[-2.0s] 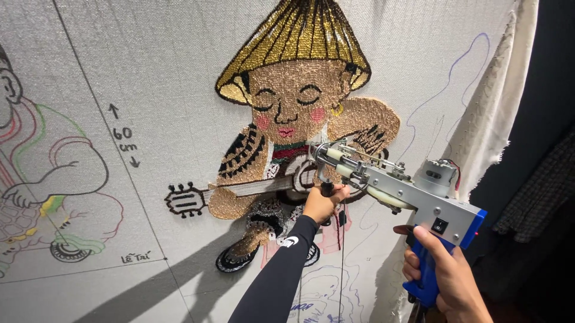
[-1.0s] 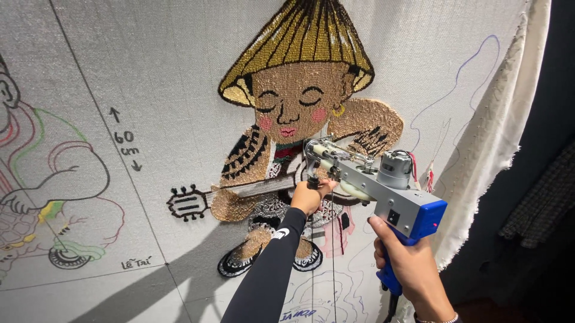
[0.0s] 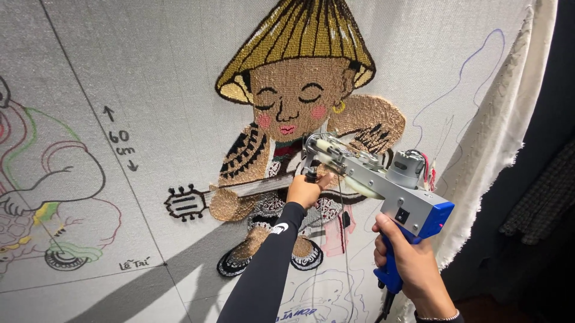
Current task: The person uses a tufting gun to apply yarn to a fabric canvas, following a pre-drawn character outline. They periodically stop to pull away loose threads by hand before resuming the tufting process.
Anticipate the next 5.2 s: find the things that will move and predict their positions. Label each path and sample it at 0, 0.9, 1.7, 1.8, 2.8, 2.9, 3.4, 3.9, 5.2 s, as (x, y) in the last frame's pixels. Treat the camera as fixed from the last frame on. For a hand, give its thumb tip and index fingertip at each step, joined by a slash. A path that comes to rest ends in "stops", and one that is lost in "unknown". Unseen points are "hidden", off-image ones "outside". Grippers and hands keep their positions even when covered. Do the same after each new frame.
blue and silver tufting gun: (390, 190) (428, 200) (416, 193) (411, 192) (388, 190) (389, 190) (393, 189) (420, 199) (383, 187)
left hand: (332, 177)/(324, 182) (352, 189)/(352, 194) (351, 189)/(347, 187) (349, 187)/(346, 185) (334, 178)/(331, 177) (334, 178)/(330, 176) (336, 178)/(330, 180) (349, 183)/(350, 188) (335, 180)/(332, 181)
right hand: (379, 219)/(375, 229) (437, 233)/(412, 238) (422, 222)/(400, 228) (416, 220)/(396, 226) (381, 218)/(378, 229) (380, 218)/(377, 228) (387, 218)/(379, 225) (426, 228)/(403, 235) (376, 217)/(380, 219)

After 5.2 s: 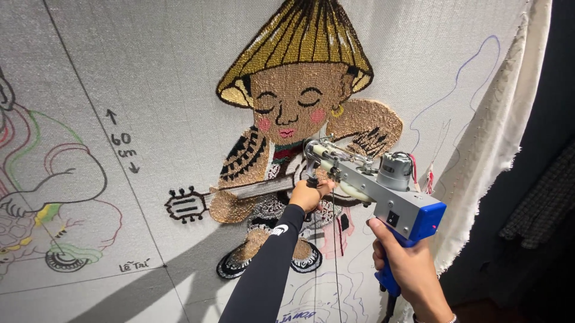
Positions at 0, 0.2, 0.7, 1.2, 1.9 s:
blue and silver tufting gun: (382, 193) (384, 194) (387, 194) (389, 194) (425, 218)
left hand: (334, 184)/(331, 185) (331, 184)/(327, 184) (333, 182)/(326, 187) (334, 181)/(328, 177) (340, 204)/(343, 207)
right hand: (373, 224)/(377, 226) (377, 225)/(375, 230) (379, 223)/(376, 234) (382, 224)/(378, 234) (446, 249)/(412, 249)

